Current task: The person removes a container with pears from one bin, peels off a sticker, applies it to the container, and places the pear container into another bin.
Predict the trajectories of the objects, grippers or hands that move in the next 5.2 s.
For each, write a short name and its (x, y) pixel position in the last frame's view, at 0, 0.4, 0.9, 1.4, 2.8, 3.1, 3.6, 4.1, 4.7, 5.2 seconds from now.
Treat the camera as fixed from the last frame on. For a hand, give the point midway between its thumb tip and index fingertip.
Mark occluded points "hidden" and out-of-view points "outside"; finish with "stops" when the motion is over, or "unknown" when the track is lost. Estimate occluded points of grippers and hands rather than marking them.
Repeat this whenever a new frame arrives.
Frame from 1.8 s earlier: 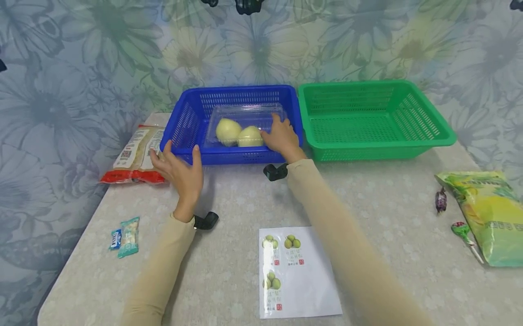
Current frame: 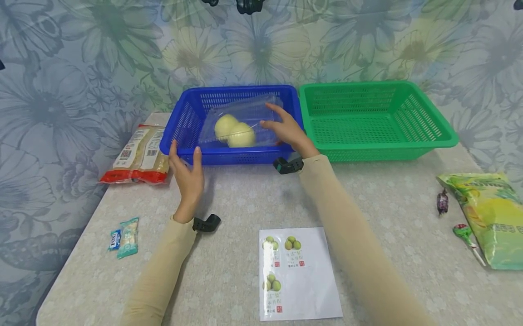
clear plastic container with two pears: (241, 123) (244, 119) (244, 115) (245, 109) (294, 191) stops
right hand: (257, 112) (259, 111) (266, 104) (283, 105) (332, 185) (331, 182) (337, 184) (345, 211) (309, 252) (289, 249)

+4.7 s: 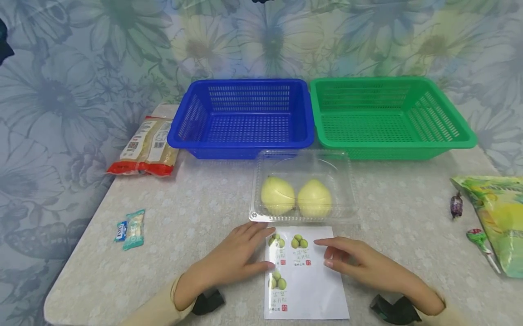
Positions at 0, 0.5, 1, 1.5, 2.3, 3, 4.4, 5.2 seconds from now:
left hand: (267, 246) (279, 255) (280, 252) (288, 247) (288, 246) (288, 247) (286, 244) (286, 243)
right hand: (315, 252) (295, 248) (296, 243) (293, 249) (293, 245) (294, 248) (298, 249) (296, 253)

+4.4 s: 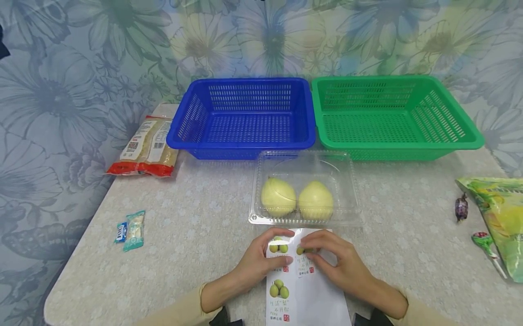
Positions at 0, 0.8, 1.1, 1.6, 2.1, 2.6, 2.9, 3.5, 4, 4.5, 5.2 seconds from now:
pear label sticker: (305, 259) (305, 259) (304, 258) (305, 260) (307, 258) (307, 258) (311, 254) (316, 189) (306, 171) (304, 174) (302, 174)
left hand: (286, 247) (286, 245) (283, 242) (278, 240) (279, 243) (248, 218) (247, 197) (260, 178) stops
right hand: (298, 253) (296, 256) (297, 257) (298, 256) (299, 254) (301, 254) (307, 249) (308, 186) (296, 168) (295, 172) (293, 177)

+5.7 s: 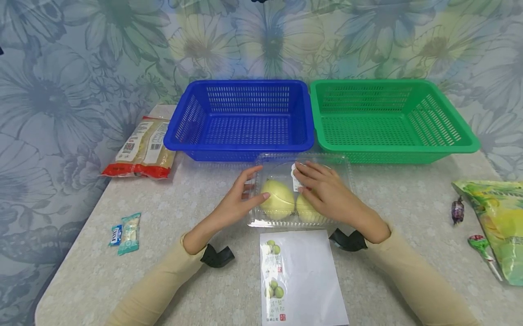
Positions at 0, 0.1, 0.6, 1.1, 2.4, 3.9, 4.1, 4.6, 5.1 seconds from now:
clear plastic container with two pears: (302, 191) (302, 191) (302, 191) (302, 191) (304, 195) (377, 124) (383, 98) (383, 111) (371, 123)
pear label sticker: (297, 177) (298, 177) (302, 177) (302, 177) (305, 182) (376, 105) (384, 79) (381, 95) (369, 115)
left hand: (258, 180) (258, 180) (258, 180) (257, 180) (260, 187) (292, 165) (311, 167) (320, 144) (323, 140)
right hand: (289, 181) (289, 181) (312, 176) (337, 184) (345, 186) (438, 112) (443, 88) (420, 95) (404, 109)

